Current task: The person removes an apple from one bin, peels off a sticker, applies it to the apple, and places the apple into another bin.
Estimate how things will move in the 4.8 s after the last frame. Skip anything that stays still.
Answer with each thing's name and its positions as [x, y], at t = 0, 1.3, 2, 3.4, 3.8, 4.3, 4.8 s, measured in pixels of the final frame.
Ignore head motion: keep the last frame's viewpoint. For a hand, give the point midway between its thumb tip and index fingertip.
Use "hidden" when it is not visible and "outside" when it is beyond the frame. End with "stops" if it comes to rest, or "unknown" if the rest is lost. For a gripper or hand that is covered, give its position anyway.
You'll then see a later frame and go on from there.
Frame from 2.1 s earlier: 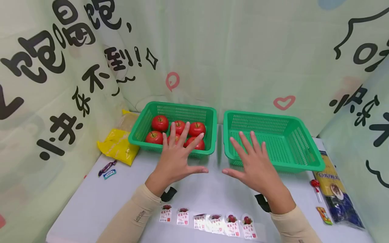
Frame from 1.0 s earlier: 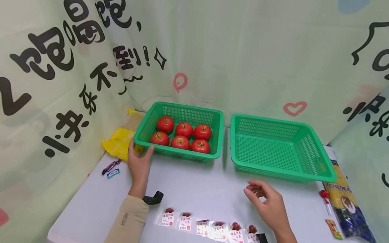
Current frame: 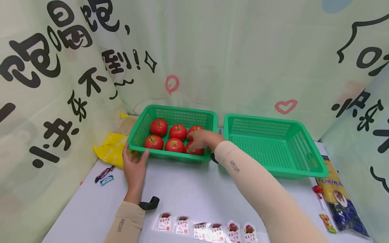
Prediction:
red apple: [194, 148] [207, 141] [215, 180] stops
clear sticker backing strip: [208, 230] [208, 230] [208, 230] [208, 230] [208, 230] [208, 230] [217, 233]
left hand: [144, 145] [148, 146] [153, 157] [177, 193] stops
right hand: [193, 144] [209, 137] [219, 176] [215, 173] [185, 201] [170, 211] [181, 211]

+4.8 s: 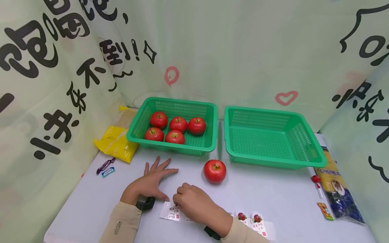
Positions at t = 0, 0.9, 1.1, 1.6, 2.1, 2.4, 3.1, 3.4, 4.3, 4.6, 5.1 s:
red apple: [215, 171] [215, 171] [215, 171] [215, 171] [215, 171] [209, 170] stops
white fruit sticker: [174, 212] [182, 211] [196, 209] [220, 184] [225, 182] [226, 184] [216, 177] [214, 177] [211, 178] [211, 175] [209, 174]
right hand: [183, 202] [193, 202] [205, 200] [230, 180] [233, 176] [232, 177] [221, 171] [219, 172] [217, 169] [217, 166] [216, 165]

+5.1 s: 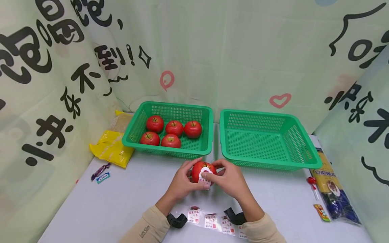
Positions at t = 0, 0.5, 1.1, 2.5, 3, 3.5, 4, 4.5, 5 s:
red apple: [204, 173] [204, 174] [205, 172] [245, 133] [236, 130] stops
white fruit sticker: [205, 178] [205, 178] [206, 175] [245, 137] [235, 132] stops
clear sticker backing strip: [219, 223] [219, 223] [219, 223] [219, 223] [219, 223] [219, 223] [219, 223] [216, 221] [217, 214]
left hand: [211, 168] [212, 171] [210, 170] [233, 149] [233, 149] [233, 148] [186, 179] [186, 194] [186, 193]
right hand: [212, 168] [212, 169] [213, 171] [251, 133] [239, 129] [236, 126] [253, 167] [251, 175] [252, 176]

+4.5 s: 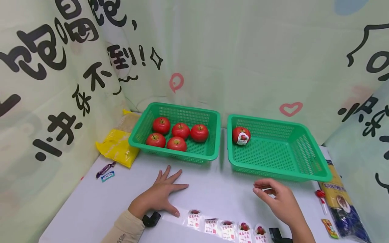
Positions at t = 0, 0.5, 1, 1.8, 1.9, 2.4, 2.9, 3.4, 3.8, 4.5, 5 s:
red apple: [199, 133] [199, 133] [199, 133] [198, 133] [197, 133] [199, 139] [208, 135] [227, 177] [225, 183] [216, 185] [214, 186]
left hand: [190, 198] [190, 197] [156, 147] [154, 142] [154, 142] [154, 142] [154, 142] [163, 153] [193, 183] [195, 196] [195, 196]
right hand: [257, 183] [259, 184] [254, 175] [199, 128] [199, 132] [201, 137] [212, 134] [231, 172] [229, 178] [220, 181] [213, 191]

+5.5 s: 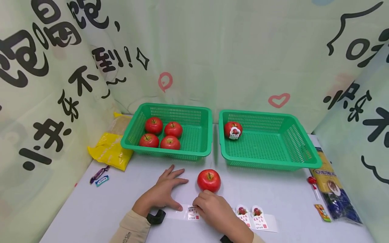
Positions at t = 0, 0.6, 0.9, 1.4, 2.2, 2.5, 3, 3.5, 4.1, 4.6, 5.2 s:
white fruit sticker: [193, 213] [211, 213] [223, 196] [230, 188] [229, 192] [226, 191] [224, 187] [214, 181] [215, 184] [211, 188] [210, 189]
right hand: [200, 205] [220, 204] [231, 189] [238, 183] [237, 184] [233, 183] [230, 178] [220, 172] [221, 172] [219, 175] [218, 177]

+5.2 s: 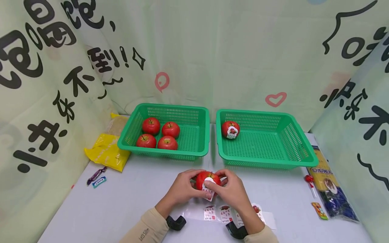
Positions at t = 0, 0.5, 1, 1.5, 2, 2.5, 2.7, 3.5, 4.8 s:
red apple: [208, 182] [208, 182] [208, 182] [208, 180] [208, 180] [211, 181] [223, 181] [255, 130] [249, 132]
white fruit sticker: [208, 189] [209, 187] [209, 185] [209, 183] [208, 184] [213, 186] [228, 185] [254, 132] [252, 136]
left hand: [215, 181] [215, 182] [213, 180] [211, 178] [211, 178] [215, 178] [219, 163] [230, 147] [228, 149]
right hand: [215, 177] [215, 177] [216, 177] [216, 176] [215, 178] [219, 178] [231, 175] [258, 128] [248, 136]

